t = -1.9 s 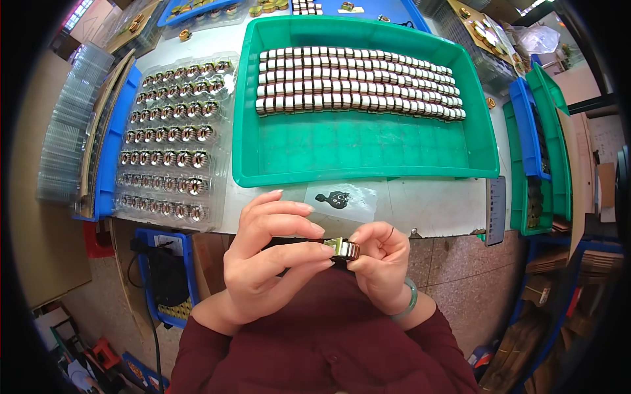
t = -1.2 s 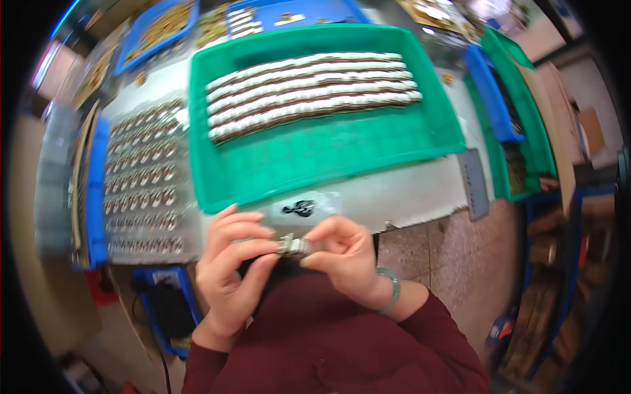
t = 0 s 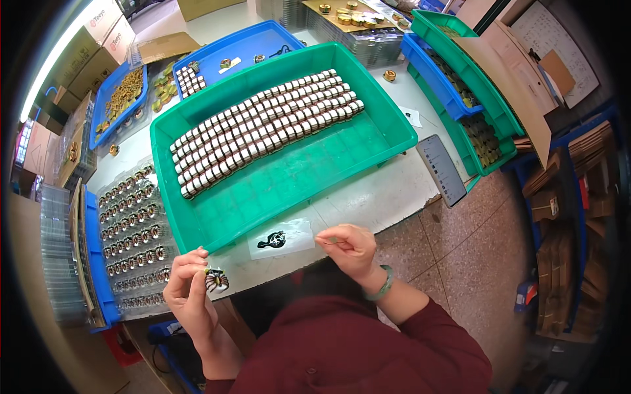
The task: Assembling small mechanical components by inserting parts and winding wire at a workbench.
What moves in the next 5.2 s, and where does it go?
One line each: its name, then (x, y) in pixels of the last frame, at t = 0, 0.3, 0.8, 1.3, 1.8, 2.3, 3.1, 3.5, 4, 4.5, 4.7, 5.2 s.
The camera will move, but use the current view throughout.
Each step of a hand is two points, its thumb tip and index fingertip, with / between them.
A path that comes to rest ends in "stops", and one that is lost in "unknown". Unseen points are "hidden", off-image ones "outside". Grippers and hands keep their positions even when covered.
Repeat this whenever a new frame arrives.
wire-wound toroidal coil with base: (216, 281) (225, 288) (252, 275) (280, 285) (267, 311) (268, 324) (116, 291) (115, 293) hidden hidden hidden (149, 288)
left hand: (206, 272)/(206, 273) (219, 270)/(219, 274) (242, 263)/(242, 266) (274, 270)/(274, 272) (276, 296)/(274, 300) (278, 313)/(277, 321) (128, 278)/(131, 280) (116, 281)/(116, 281) (148, 265)/(149, 265) (158, 269)/(156, 265) (159, 283)/(150, 273) unknown
right hand: (319, 242)/(324, 239) (324, 240)/(327, 238) (325, 235)/(328, 234) (329, 232)/(333, 232) (333, 229)/(338, 229) (333, 229)/(338, 229) (342, 227)/(344, 227) (344, 221)/(345, 221) (344, 222)/(345, 220) (344, 222)/(344, 222) (343, 224)/(343, 223) (330, 231)/(333, 230)

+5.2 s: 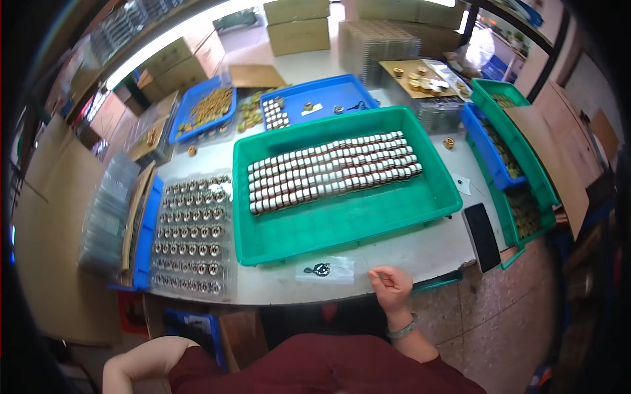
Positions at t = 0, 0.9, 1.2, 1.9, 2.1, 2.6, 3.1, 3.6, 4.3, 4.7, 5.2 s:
wire-wound toroidal coil with base: (253, 209) hidden hidden (274, 317) (297, 324) (298, 319) (289, 305) (280, 297) (287, 299) (297, 305) (285, 321)

